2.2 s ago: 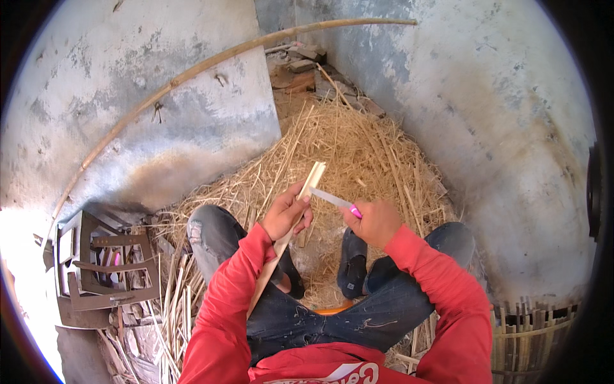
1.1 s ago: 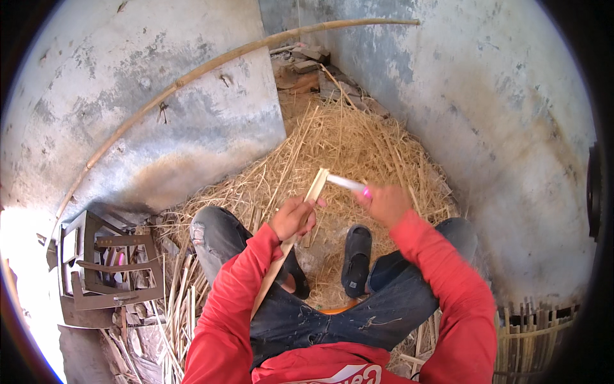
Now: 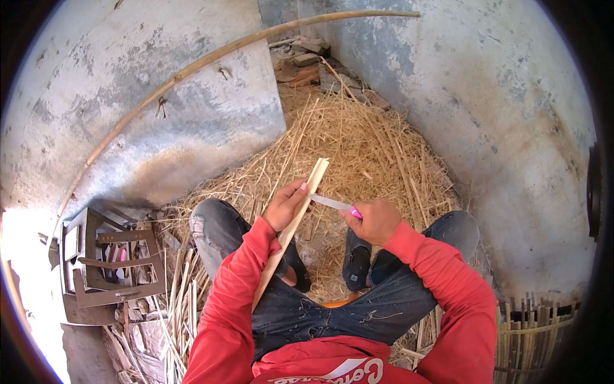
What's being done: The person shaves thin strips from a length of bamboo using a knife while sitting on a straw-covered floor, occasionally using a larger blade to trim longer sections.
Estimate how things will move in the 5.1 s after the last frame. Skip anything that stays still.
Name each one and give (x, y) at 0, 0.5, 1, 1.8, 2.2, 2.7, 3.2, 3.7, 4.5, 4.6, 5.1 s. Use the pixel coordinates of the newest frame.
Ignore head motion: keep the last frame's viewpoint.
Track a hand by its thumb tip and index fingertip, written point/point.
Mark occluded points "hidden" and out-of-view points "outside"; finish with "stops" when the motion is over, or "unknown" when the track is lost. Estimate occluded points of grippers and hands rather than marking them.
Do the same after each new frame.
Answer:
pink-handled knife: (344, 207) (383, 164) (351, 185) (345, 198) (334, 215) (343, 201) (322, 240) (320, 246) (381, 177) (396, 173) (440, 154)
wide bamboo strip with green back: (290, 232) (289, 238) (289, 239) (291, 237) (290, 238) (291, 237) (288, 237) (286, 236) (341, 206) (342, 211) (359, 204)
left hand: (304, 186)/(313, 182) (307, 189)/(318, 195) (307, 189)/(316, 191) (308, 187)/(322, 190) (306, 188)/(322, 190) (309, 189)/(316, 196) (307, 186)/(317, 192) (303, 182)/(313, 187) (352, 163)/(356, 161) (349, 188)/(351, 182) (287, 278)/(292, 272)
right hand: (343, 215)/(360, 217) (380, 171)/(392, 180) (361, 188)/(365, 199) (354, 199)/(359, 211) (344, 216)/(351, 224) (348, 210)/(355, 221) (332, 234)/(341, 241) (326, 248)/(334, 252) (356, 193)/(366, 195) (371, 182)/(378, 186) (417, 150)/(422, 159)

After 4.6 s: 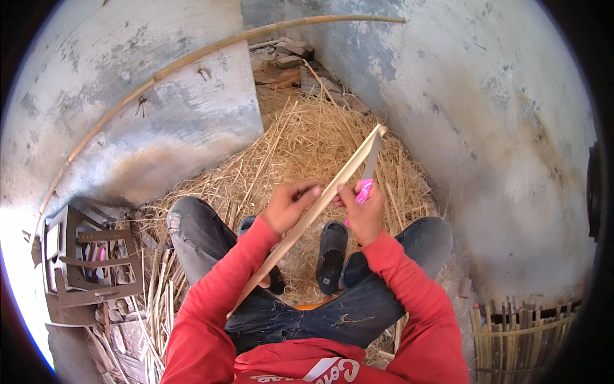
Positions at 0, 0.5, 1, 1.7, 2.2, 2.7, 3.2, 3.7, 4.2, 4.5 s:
pink-handled knife: (367, 178) (414, 159) (368, 154) (370, 154) (316, 179) (311, 192) (346, 162) (314, 184) (299, 195) (296, 201)
wide bamboo strip with green back: (312, 215) (326, 208) (315, 206) (308, 212) (298, 211) (294, 211) (297, 219) (293, 220) (284, 222) (280, 223)
left hand: (319, 192)/(322, 186) (256, 280)/(262, 275) (254, 269)/(258, 266) (257, 269)/(259, 261) (263, 259)/(267, 253) (263, 257)/(268, 253) (266, 257)/(271, 253) (268, 251)/(269, 244) (264, 250)/(262, 242) (260, 248)/(257, 240)
right hand: (341, 186)/(348, 190) (389, 155)/(395, 164) (379, 166)/(376, 179) (377, 167)/(374, 151) (330, 200)/(322, 183) (325, 212)/(315, 190) (352, 174)/(349, 154) (327, 200)/(318, 180) (314, 213)/(306, 193) (312, 212)/(305, 194)

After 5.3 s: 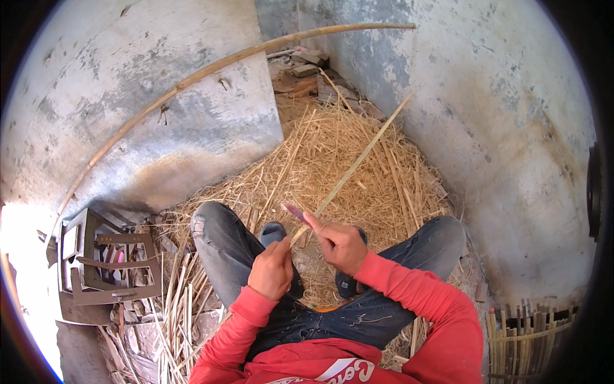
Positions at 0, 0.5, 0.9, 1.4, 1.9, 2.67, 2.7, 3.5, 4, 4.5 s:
pink-handled knife: (303, 218) (364, 185) (492, 203) (459, 256) (457, 215) (414, 180) (415, 181) (420, 190) (378, 228) (430, 186)
wide bamboo strip with green back: (309, 221) (323, 203) (409, 110) (408, 161) (402, 213) stops
thin tan bamboo strip: hidden hidden hidden hidden (232, 232) (311, 211) (318, 216) (354, 238) stops
left hand: (289, 253)/(291, 240) (286, 220)/(297, 203) (180, 217)/(171, 208) (241, 301)/(231, 297) (229, 273)/(231, 273) (272, 253)/(274, 240) (280, 257)/(282, 243) (318, 265)/(330, 267) (334, 259)/(333, 257) (312, 273)/(312, 267)
right hand: (320, 237)/(306, 215) (362, 190)/(367, 179) (480, 198)/(489, 210) (449, 262)/(455, 261) (445, 223)/(448, 219) (410, 189)/(411, 184) (407, 189)/(408, 183) (421, 197)/(414, 203) (377, 235)/(387, 249) (430, 186)/(437, 208)

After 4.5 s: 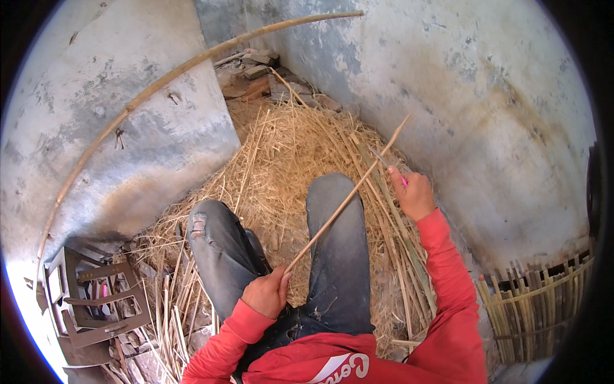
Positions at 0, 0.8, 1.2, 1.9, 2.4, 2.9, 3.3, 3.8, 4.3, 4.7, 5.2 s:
pink-handled knife: (391, 169) (428, 182) (448, 189) (423, 233) (414, 248) (421, 185) (355, 176) (386, 168) (349, 203) (378, 181) (386, 151)
thin tan bamboo strip: (321, 231) (309, 242) (322, 252) (386, 244) stops
long pale bamboo strip: hidden hidden hidden hidden hidden (182, 207) (301, 220) (303, 240) (325, 232) (313, 242) (297, 245)
left hand: (285, 276)/(285, 270) (268, 287)/(270, 297) (271, 277)/(269, 264) (228, 312)/(217, 310) (208, 309)/(205, 310) (181, 220)/(190, 217) (287, 247)/(295, 239) (274, 280)/(283, 273) (315, 247)/(318, 244) (291, 269)/(292, 263) (269, 278)/(270, 270)
right hand: (392, 169)/(403, 189) (410, 155)/(404, 172) (435, 175)/(435, 177) (419, 269)/(415, 268) (414, 240)/(408, 236) (395, 186)/(393, 190) (316, 201)/(338, 211) (364, 167)/(374, 186) (351, 205)/(364, 217) (387, 185)/(384, 173) (392, 163)/(391, 145)

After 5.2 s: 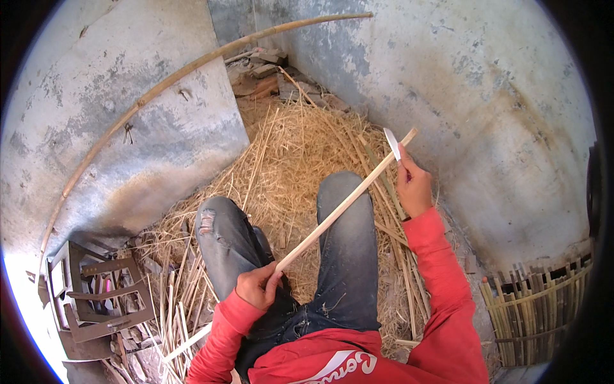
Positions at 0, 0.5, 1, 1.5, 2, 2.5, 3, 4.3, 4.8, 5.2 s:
pink-handled knife: (396, 152) (404, 148) (364, 173) (362, 182) (347, 199) (368, 185) (403, 149) (317, 178) (336, 164) (351, 153)
long pale bamboo strip: (309, 241) (314, 238) (308, 240) (311, 246) (317, 236) (324, 235) (311, 239) (311, 217) (300, 214) (298, 218)
left hand: (280, 274)/(281, 266) (284, 272)/(285, 262) (279, 273)/(280, 264) (289, 270)/(292, 263) (305, 253)/(309, 251) (290, 279)/(287, 260) (252, 297)/(250, 290) (388, 296)/(406, 284) (302, 243)/(293, 220) (295, 242)/(293, 226)
right hand: (401, 163)/(401, 146) (408, 157)/(407, 140) (374, 184)/(368, 165) (372, 201)/(363, 179) (365, 217)/(355, 203) (382, 197)/(376, 180) (407, 156)/(408, 138) (326, 182)/(319, 178) (341, 54)/(342, 56) unknown

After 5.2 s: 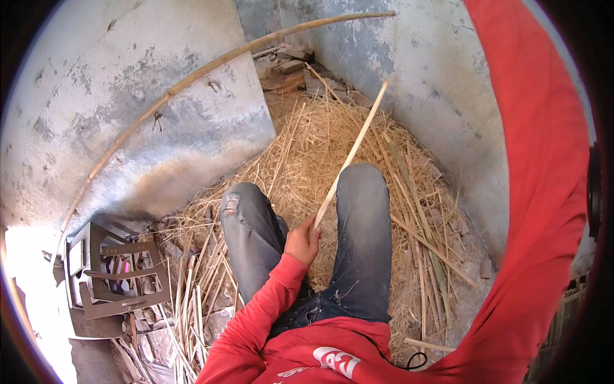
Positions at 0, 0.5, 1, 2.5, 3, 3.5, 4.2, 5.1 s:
pink-handled knife: (377, 145) (396, 132) hidden (378, 240) (342, 253) (400, 220) (444, 249) (400, 218)
long pale bamboo strip: (324, 206) (331, 210) (332, 211) (113, 267) (200, 203) (313, 257) (431, 189) hidden
left hand: (320, 229)/(318, 214) (323, 232)/(323, 217) (325, 234)/(323, 220) (105, 262)/(99, 252) (159, 302)/(149, 271) (301, 262)/(307, 246) (239, 299)/(233, 301) (249, 272)/(243, 268)

